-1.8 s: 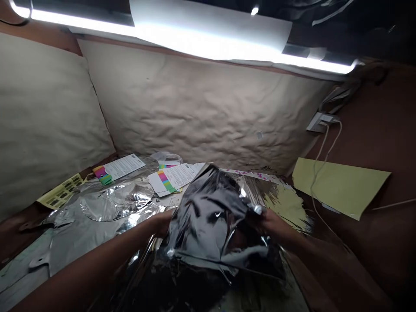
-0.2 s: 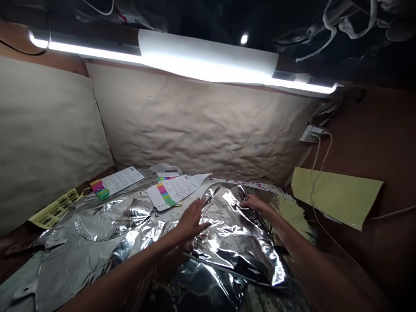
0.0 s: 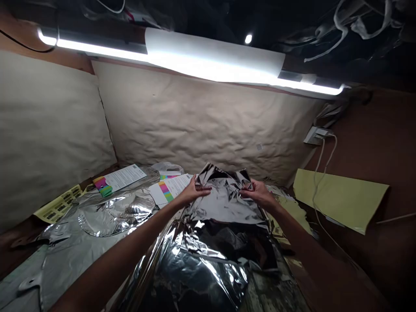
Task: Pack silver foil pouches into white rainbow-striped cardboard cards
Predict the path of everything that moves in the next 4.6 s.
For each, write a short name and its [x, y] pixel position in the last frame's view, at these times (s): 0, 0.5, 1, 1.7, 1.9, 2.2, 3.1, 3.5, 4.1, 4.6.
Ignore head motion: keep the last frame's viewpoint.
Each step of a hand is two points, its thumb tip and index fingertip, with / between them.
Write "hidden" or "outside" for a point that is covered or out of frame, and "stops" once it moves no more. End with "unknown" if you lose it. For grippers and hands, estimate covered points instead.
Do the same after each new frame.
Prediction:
silver foil pouch: [231, 217] [212, 276] [212, 247] [219, 282] [223, 303] [221, 307] [216, 255] [214, 254] [209, 251] [217, 250]
left hand: [213, 190]/[205, 176] [182, 268]/[193, 266] [185, 240]/[184, 249] outside/[200, 294] outside outside/[200, 311] [194, 236]/[187, 244] [188, 243]/[192, 224] [204, 264]/[203, 235] [202, 273]/[200, 243]
right hand: [237, 192]/[242, 188] [241, 272]/[233, 268] [236, 255]/[237, 233] [254, 310]/[246, 271] outside/[259, 298] outside [242, 241]/[248, 253] [240, 240]/[243, 251] [214, 266]/[211, 238] [239, 254]/[235, 230]

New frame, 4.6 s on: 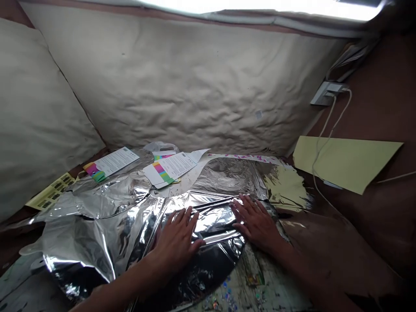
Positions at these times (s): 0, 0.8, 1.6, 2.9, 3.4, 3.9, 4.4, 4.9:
silver foil pouch: [216, 220] [209, 255] [215, 242] [228, 238] [228, 242] [218, 238] [218, 235] [214, 241]
left hand: [202, 240]/[199, 215] [185, 279]/[206, 265] [190, 259]/[200, 231] [210, 239]/[207, 215] [214, 257]/[224, 227] [179, 241]/[187, 217] [153, 170]/[149, 168] [158, 167]/[156, 168]
right hand: [237, 222]/[233, 202] [221, 293]/[211, 279] [227, 258]/[230, 222] [241, 244]/[255, 223] [235, 247]/[234, 223] [224, 249]/[219, 224] [230, 234]/[229, 209] [203, 206]/[197, 204]

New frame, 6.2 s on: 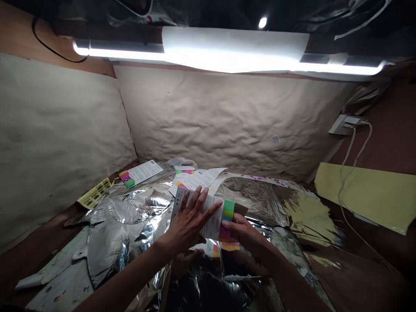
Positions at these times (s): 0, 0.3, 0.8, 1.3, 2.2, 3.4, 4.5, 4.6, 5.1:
silver foil pouch: [239, 264] [238, 259] [238, 248] [239, 238] [237, 225] hidden hidden hidden hidden
white rainbow-striped card: [205, 217] [198, 216] [204, 237] [197, 239] [204, 224] [209, 235] [206, 256] [204, 258] [203, 265]
left hand: [207, 237]/[222, 201] [199, 234]/[207, 198] [201, 273]/[216, 218] [201, 277]/[214, 221] [209, 241]/[217, 206] [221, 251]/[222, 214] [215, 244]/[210, 231] [216, 245]/[210, 232] [218, 247]/[209, 233]
right hand: [222, 219]/[214, 215] [243, 271]/[238, 237] unknown

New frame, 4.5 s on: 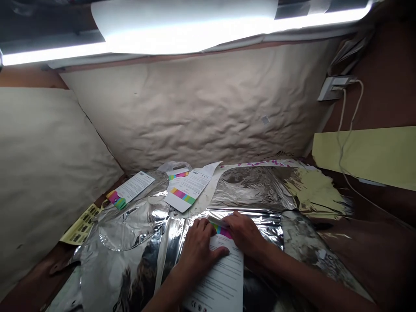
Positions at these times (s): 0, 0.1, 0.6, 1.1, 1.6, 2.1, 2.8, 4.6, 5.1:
white rainbow-striped card: [216, 267] [215, 271] [216, 280] [217, 284] [218, 290] [218, 284] [215, 276] [131, 181] [134, 187]
left hand: [223, 251]/[215, 237] [224, 251]/[215, 239] [227, 253]/[215, 239] [225, 254]/[219, 237] [226, 254]/[220, 243] [218, 238]/[206, 211] [208, 231]/[209, 237] [124, 177]/[132, 176] [197, 203]/[194, 188]
right hand: [227, 225]/[224, 228] [226, 229]/[222, 230] [227, 244]/[220, 228] [233, 241]/[222, 231] [232, 249]/[222, 236] [231, 253]/[227, 230] [219, 236]/[224, 243] [279, 218]/[270, 207] unknown

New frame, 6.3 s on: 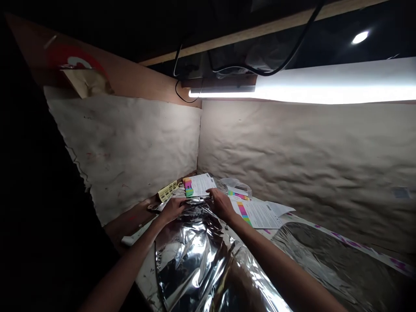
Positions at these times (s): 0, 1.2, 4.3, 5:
silver foil pouch: [208, 256] [218, 252] outside outside
left hand: [189, 208]/[190, 207] [186, 175]/[183, 175] unknown
right hand: [210, 200]/[208, 196] [310, 277]/[300, 272] unknown

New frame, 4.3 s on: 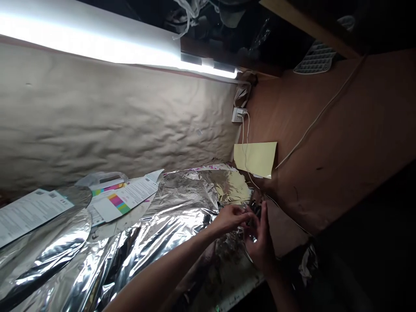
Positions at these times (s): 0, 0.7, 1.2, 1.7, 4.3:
silver foil pouch: [195, 230] [197, 230] [233, 224] [204, 230] hidden
left hand: [253, 215]/[248, 219] [248, 210]/[241, 218] [205, 185]/[201, 193] [141, 235]/[137, 241] [165, 249]/[142, 210]

